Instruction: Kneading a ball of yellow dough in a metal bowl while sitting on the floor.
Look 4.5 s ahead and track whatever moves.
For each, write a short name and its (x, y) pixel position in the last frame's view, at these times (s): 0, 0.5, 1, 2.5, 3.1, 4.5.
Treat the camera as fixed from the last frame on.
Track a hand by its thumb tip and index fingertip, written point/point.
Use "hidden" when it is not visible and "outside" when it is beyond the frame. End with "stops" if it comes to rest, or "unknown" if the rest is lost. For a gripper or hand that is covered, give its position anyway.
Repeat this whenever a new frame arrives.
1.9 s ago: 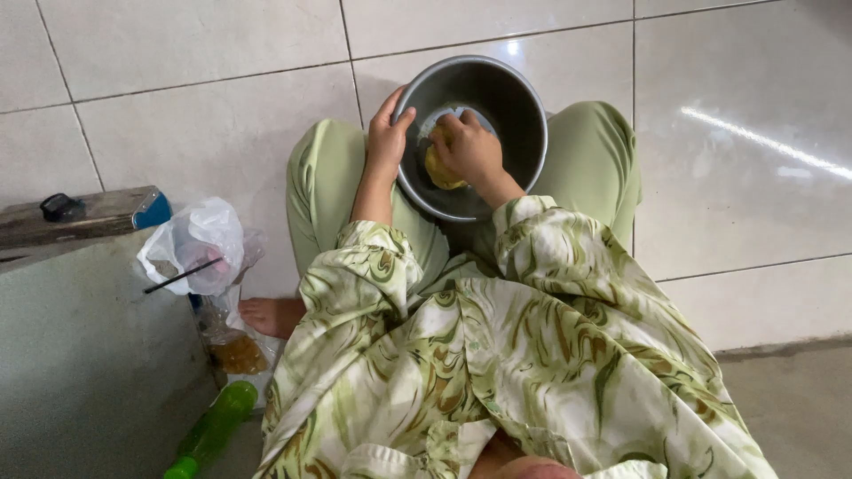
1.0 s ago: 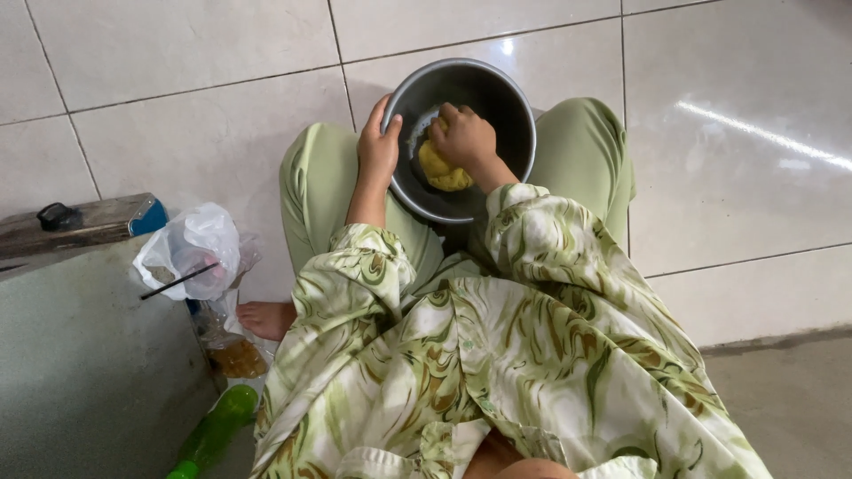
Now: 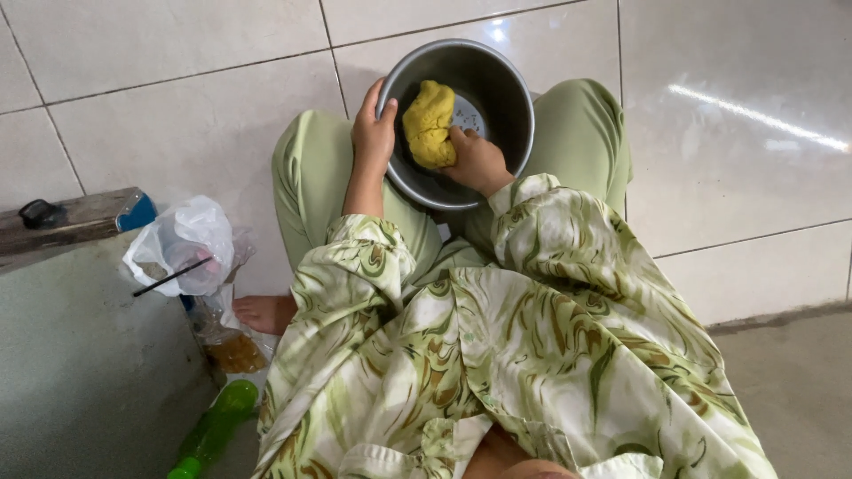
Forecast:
ball of yellow dough: (430, 124) (438, 127) (420, 132) (443, 156) (426, 148) (444, 149)
right hand: (442, 170)/(453, 136) (443, 154)/(455, 112) (427, 115)/(432, 111) (448, 160)/(453, 111) (416, 123)/(432, 109) (447, 171)/(445, 126)

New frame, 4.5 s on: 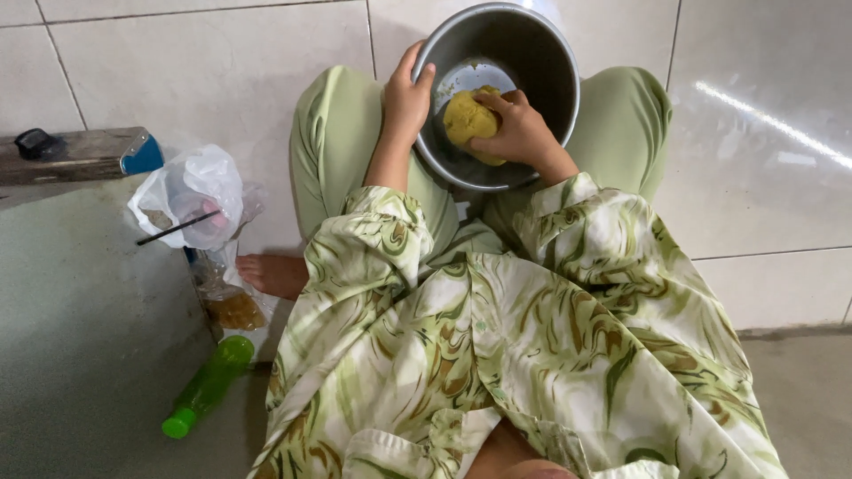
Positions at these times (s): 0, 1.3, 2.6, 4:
right hand: (475, 147)/(478, 98) (488, 148)/(499, 100) (461, 136)/(474, 112) (488, 103)/(515, 74)

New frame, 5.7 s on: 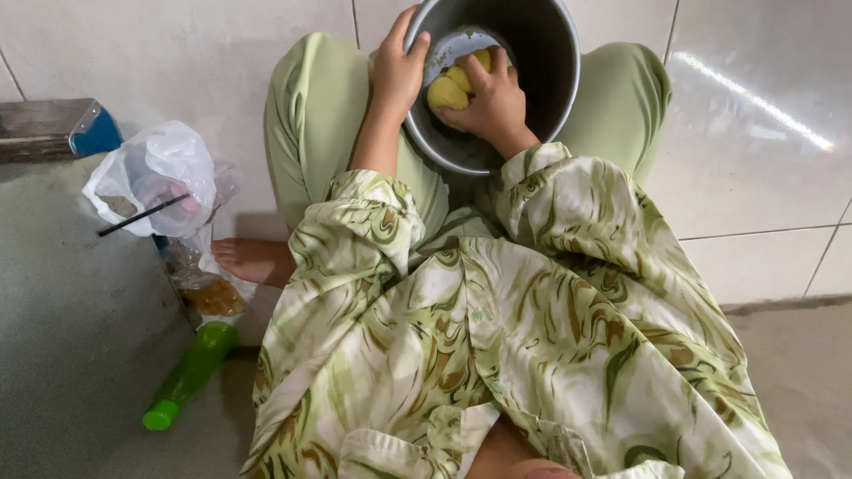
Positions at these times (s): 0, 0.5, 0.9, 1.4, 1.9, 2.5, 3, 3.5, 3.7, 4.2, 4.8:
ball of yellow dough: (459, 84) (475, 52) (451, 73) (486, 86) (473, 73) (475, 76) (465, 51) (495, 53) (463, 92) (449, 81) (477, 64)
left hand: (422, 40)/(420, 6) (425, 40)/(422, 10) (427, 40)/(426, 13) (416, 60)/(417, 37) (415, 59)/(415, 39) (415, 56)/(413, 36) (416, 56)/(414, 36) (415, 55)/(413, 34) (413, 54)/(411, 34) (412, 57)/(414, 33) (457, 59)/(475, 36)
right hand: (447, 110)/(461, 58) (460, 56)/(495, 17) (459, 106)/(443, 51) (479, 112)/(493, 62) (461, 94)/(484, 48) (478, 109)/(506, 65) (466, 85)/(447, 33) (484, 89)/(500, 57) (463, 134)/(462, 96) (438, 105)/(442, 59) (506, 67)/(506, 53)

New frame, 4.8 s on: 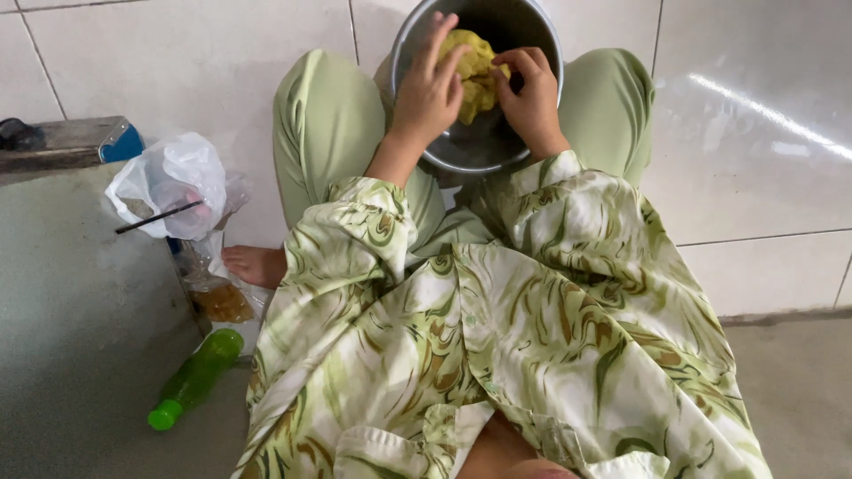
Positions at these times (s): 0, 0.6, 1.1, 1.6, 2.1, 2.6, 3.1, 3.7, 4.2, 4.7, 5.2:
metal bowl: (477, 80) (477, 88) (469, 98) stops
ball of yellow dough: (470, 73) (480, 70) (469, 79) (474, 104) (487, 110) (487, 86) (464, 97) (485, 93) (495, 78) (491, 100) (476, 89)
left hand: (452, 70)/(467, 47) (486, 100)/(496, 48) (480, 114)/(501, 58) (482, 115)/(453, 80) (504, 133)/(508, 92) (496, 107)/(482, 70) (477, 131)/(476, 76) (468, 134)/(470, 83) (520, 80)/(484, 29) (490, 130)/(488, 64) (498, 92)/(475, 57)
right hand: (497, 76)/(497, 63) (538, 57)/(552, 34) (539, 64)/(549, 48) (542, 67)/(549, 44) (541, 69)/(546, 43) stops

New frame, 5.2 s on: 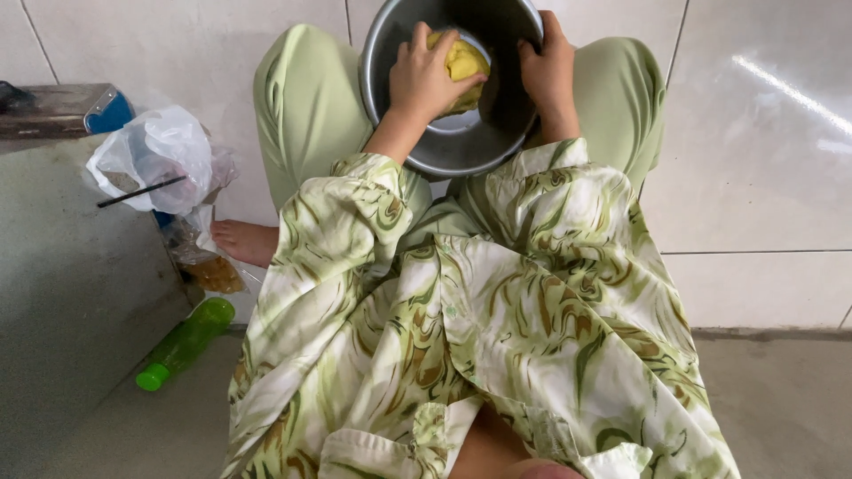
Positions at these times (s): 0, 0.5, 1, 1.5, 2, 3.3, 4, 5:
metal bowl: (453, 81) (454, 76) (452, 78) (455, 75) (454, 75) (460, 23) (472, 16) (472, 18)
ball of yellow dough: (455, 71) (470, 72) (475, 56) (469, 72) (488, 73) (481, 33) (466, 37) (469, 36)
left hand: (479, 75)/(454, 36) (453, 111)/(448, 70) (481, 79)/(485, 24) (466, 100)/(443, 57) (480, 104)/(503, 50) (470, 42)/outside (467, 66)/(457, 2) (461, 60)/(477, 5)
right hand: (527, 46)/(530, 16) (527, 44)/(535, 14) (529, 44)/(538, 9) (530, 42)/(537, 12) (528, 43)/(535, 14) (545, 4)/outside (554, 13)/outside (556, 13)/outside

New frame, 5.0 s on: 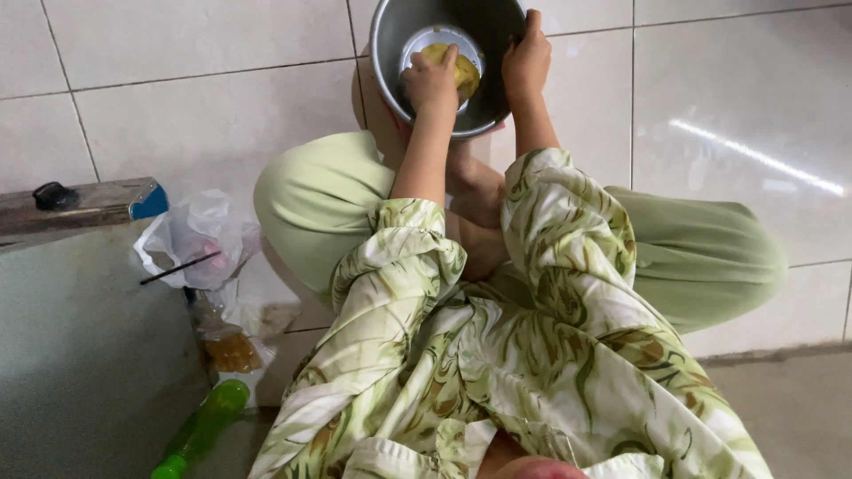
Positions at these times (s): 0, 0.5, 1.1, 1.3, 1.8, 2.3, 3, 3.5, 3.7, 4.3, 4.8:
metal bowl: (450, 56) (447, 52) (454, 77) (459, 77) (457, 80) (458, 83) (470, 94) (463, 90) (463, 92) stops
ball of yellow dough: (451, 72) (451, 66) (454, 95) (440, 95) (443, 90) (455, 72) (452, 87) (441, 94) (440, 92) (435, 89) (439, 109)
left hand: (447, 92)/(454, 47) (445, 93)/(457, 46) (437, 117)/(431, 71) (430, 113)/(427, 79) (389, 80)/(389, 27) (393, 76)/(390, 26) (397, 91)/(386, 36) (402, 89)/(389, 34) (401, 96)/(391, 36) (398, 96)/(389, 38) (398, 90)/(389, 39)
right hand: (520, 42)/(527, 14) (522, 41)/outside (494, 82)/(490, 12) (433, 122)/(426, 64) (448, 126)/(444, 73) (451, 84)/(470, 36) (452, 99)/(447, 46) (433, 128)/(433, 87) (436, 119)/(430, 71) (432, 115)/(443, 85) (425, 117)/(435, 75)

